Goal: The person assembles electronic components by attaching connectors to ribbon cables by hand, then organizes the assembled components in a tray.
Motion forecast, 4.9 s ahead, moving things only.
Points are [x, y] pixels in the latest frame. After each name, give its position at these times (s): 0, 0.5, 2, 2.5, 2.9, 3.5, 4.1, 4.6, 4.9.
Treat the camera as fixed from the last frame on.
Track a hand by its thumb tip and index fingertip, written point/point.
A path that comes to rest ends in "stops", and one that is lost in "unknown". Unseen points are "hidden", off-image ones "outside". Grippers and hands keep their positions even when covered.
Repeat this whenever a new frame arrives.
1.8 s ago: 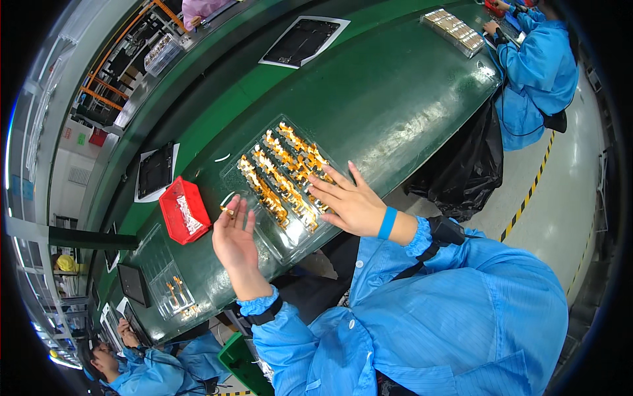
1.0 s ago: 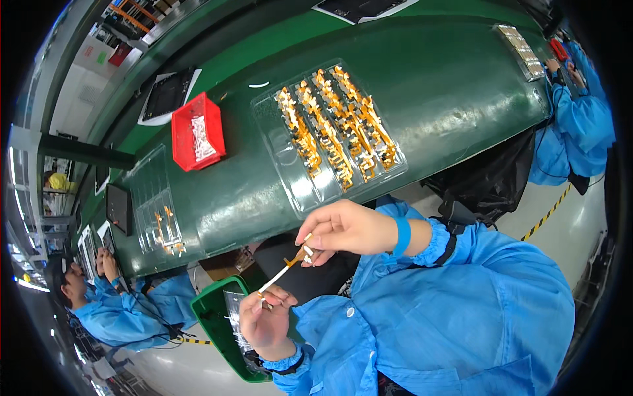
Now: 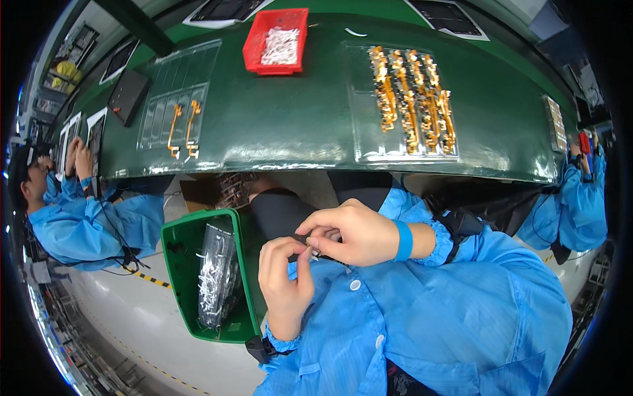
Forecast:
orange flex ribbon cable: [312, 249] [267, 242] [275, 246] [277, 248] [278, 250] [313, 248] [304, 226] [309, 224] [296, 242]
left hand: [304, 249]/[299, 249] [207, 296]/[202, 294] [274, 250]/[269, 251] [253, 248]/[251, 251] [233, 274]/[212, 265] [303, 261]/[310, 261] [275, 238]/[265, 229] [303, 243]/[303, 232] [210, 268]/[210, 263]
right hand: [317, 239]/[305, 234] [269, 230]/[264, 231] [277, 236]/[273, 234] [290, 242]/[285, 239] [283, 238]/[276, 239] [318, 223]/[311, 223] [322, 237]/[317, 236] [324, 247]/[318, 239] [322, 246]/[315, 244]

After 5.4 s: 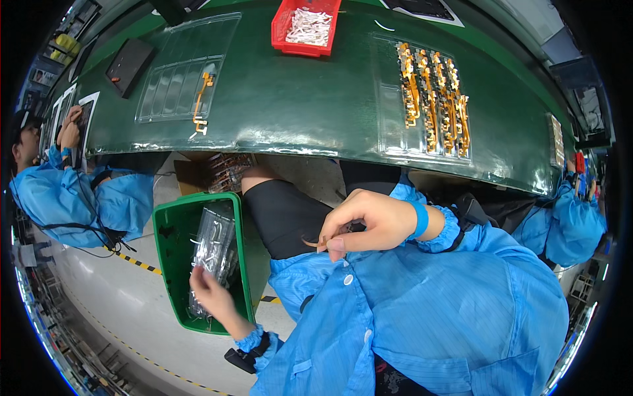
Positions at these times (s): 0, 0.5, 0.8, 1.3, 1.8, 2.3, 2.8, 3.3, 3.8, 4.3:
orange flex ribbon cable: [314, 245] [316, 247] [322, 242] [326, 232] [328, 238] [317, 239] [310, 254] [268, 247] [173, 154] [152, 88]
left hand: [204, 272]/[198, 265] [281, 250]/[297, 250] [302, 242]/[296, 230] [306, 243]/[307, 238] [313, 240]/[318, 234] [234, 272]/[226, 266] [286, 252]/[288, 249] [265, 252]/[259, 234] [154, 144]/[161, 139] [134, 93]/[141, 91]
right hand: [336, 249]/[324, 249] [348, 249]/[338, 248] [342, 251]/[334, 245] [337, 237]/[331, 237] [337, 242]/[332, 238] [333, 242]/[325, 240] [326, 253]/[320, 254] [274, 248]/[279, 250] [206, 162]/[202, 155] [170, 59]/[168, 88]

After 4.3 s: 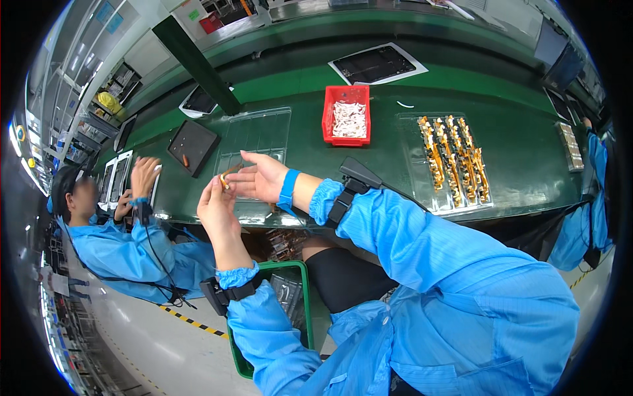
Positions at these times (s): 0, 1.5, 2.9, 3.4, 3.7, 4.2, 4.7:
orange flex ribbon cable: [228, 174] [248, 183] [248, 183] hidden hidden hidden hidden
orange flex ribbon cable: hidden hidden [421, 165] [417, 133] [407, 196] [365, 279] [319, 311]
left hand: [215, 178]/[219, 176] [321, 216]/[317, 209] [416, 165]/[416, 167] [397, 145]/[407, 141] [386, 221]/[393, 215] [330, 316]/[341, 310] [317, 317]/[310, 314]
right hand: [242, 151]/[238, 173] [438, 242]/[438, 236] [433, 201]/[433, 183] [439, 196]/[438, 181] [435, 183]/[420, 192] [389, 259]/[376, 258] [326, 309]/[320, 304]

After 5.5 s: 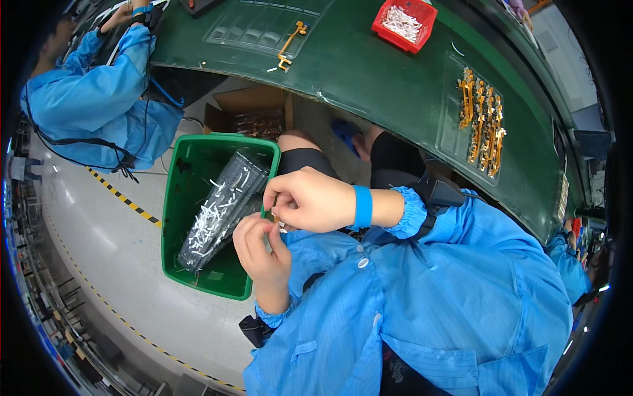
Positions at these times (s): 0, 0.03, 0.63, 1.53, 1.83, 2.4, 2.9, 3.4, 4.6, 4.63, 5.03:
orange flex ribbon cable: [276, 220] [276, 221] [277, 206] [295, 207] [291, 212] [314, 224] [309, 210] [311, 209] [321, 207] [320, 206] [324, 216]
left hand: [269, 223]/[268, 225] [268, 223]/[267, 226] [268, 231]/[264, 232] [223, 227]/[224, 229] [262, 236]/[235, 213] [310, 226]/[313, 230] [305, 216]/[305, 208] [204, 243]/[202, 248] [314, 212]/[311, 207] [315, 211]/[311, 207] [310, 219]/[313, 213]
right hand: [279, 210]/[273, 205] [278, 209]/[272, 205] [283, 194]/[275, 193] [301, 195]/[292, 191] [295, 200]/[286, 201] [324, 221]/[324, 224] [322, 215]/[317, 214] [331, 211]/[323, 210] [334, 207]/[332, 212] [334, 208]/[332, 213] [336, 215]/[334, 215]

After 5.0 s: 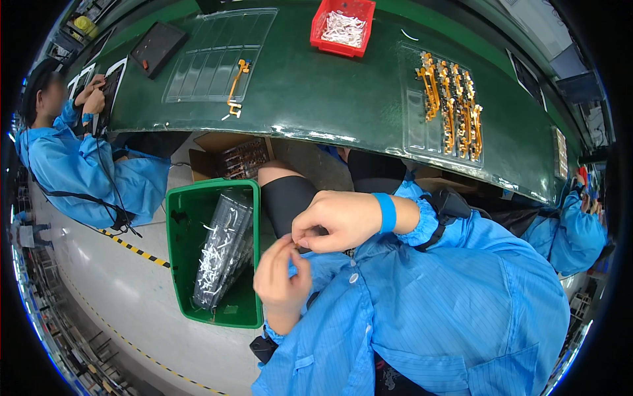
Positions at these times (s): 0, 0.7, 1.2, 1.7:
orange flex ribbon cable: [298, 247] [298, 241] [310, 195] [312, 158]
left hand: [288, 250]/[288, 246] [288, 236]/[292, 230] [304, 186]/[310, 186] [290, 151]/[293, 150]
right hand: [306, 245]/[307, 244] [293, 237]/[297, 236] [314, 195]/[304, 180] [329, 189]/[310, 167]

